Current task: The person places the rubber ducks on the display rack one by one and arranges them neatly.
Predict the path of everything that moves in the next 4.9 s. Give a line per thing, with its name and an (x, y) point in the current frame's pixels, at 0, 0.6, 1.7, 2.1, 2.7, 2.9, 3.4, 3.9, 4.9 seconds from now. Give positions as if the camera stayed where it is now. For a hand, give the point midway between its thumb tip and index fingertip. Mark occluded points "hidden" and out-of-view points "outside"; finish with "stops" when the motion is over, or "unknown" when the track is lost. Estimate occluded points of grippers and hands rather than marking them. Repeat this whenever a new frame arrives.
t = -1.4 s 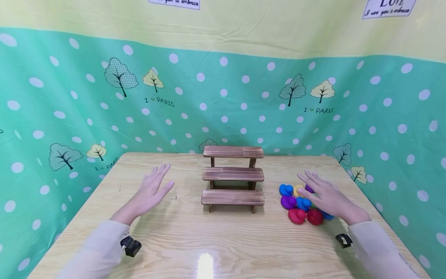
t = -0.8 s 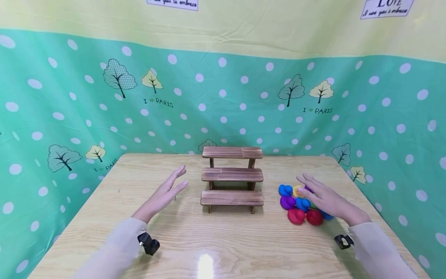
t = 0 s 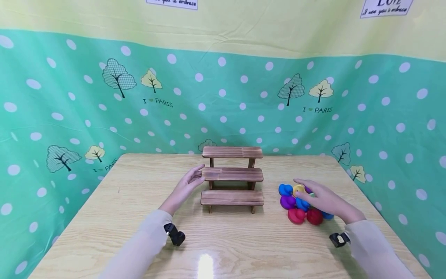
blue rubber duck: (286, 190) (286, 190) (285, 188) (285, 187) (288, 179) (288, 175) (286, 165) (277, 156) (238, 149)
right hand: (294, 188) (288, 186) (281, 191) (281, 190) (284, 180) (285, 176) (283, 168) (274, 158) (232, 150)

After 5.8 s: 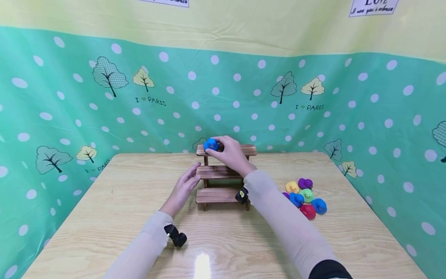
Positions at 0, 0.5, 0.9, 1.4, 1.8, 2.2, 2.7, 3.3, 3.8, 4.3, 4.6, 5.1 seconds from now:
right hand: (206, 145) (204, 146) (204, 146) (206, 145) (211, 147) (219, 148) (234, 156) (253, 164) (265, 179) (275, 197) stops

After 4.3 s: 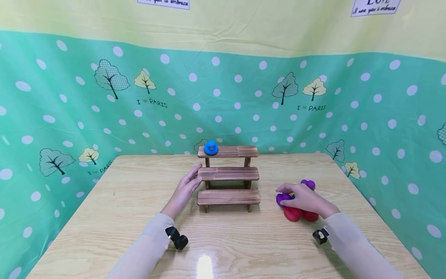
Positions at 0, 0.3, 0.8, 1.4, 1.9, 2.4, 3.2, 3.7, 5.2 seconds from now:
purple rubber duck: (283, 200) (282, 199) (281, 198) (282, 198) (281, 194) (279, 182) (266, 166) (250, 158) (231, 148)
right hand: (277, 198) (279, 201) (278, 202) (278, 201) (278, 198) (276, 184) (262, 169) (245, 159) (227, 148)

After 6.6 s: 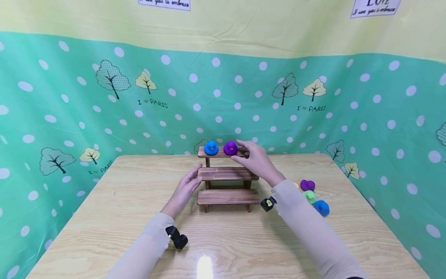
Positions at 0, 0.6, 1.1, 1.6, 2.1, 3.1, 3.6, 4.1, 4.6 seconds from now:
red rubber duck: (292, 215) (292, 215) (292, 215) (292, 215) (292, 215) (293, 214) (293, 214) (289, 207) (282, 191)
right hand: (231, 149) (243, 156) (254, 167) (269, 186) (282, 207) (288, 220) (288, 218) (285, 210) (279, 195)

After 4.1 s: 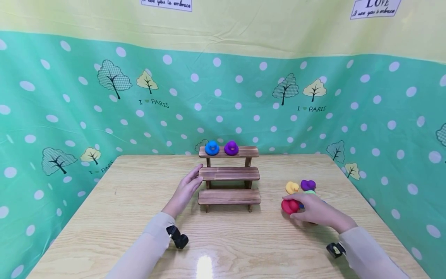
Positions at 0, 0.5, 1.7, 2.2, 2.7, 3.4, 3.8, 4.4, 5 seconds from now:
red rubber duck: (291, 206) (283, 191) (261, 160) (255, 151) (251, 149) stops
right hand: (286, 210) (279, 194) (256, 161) (250, 152) (246, 150) (244, 149) (244, 149) (247, 147) (253, 151)

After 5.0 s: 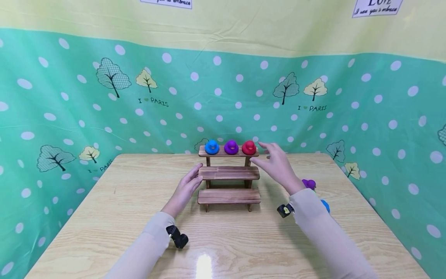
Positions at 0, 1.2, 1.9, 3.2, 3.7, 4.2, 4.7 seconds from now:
red rubber duck: (315, 214) (315, 214) (315, 214) (314, 215) (313, 214) (310, 207) (298, 200)
right hand: (253, 151) (283, 183) (302, 205) (309, 218) (308, 217) (304, 211) (293, 203)

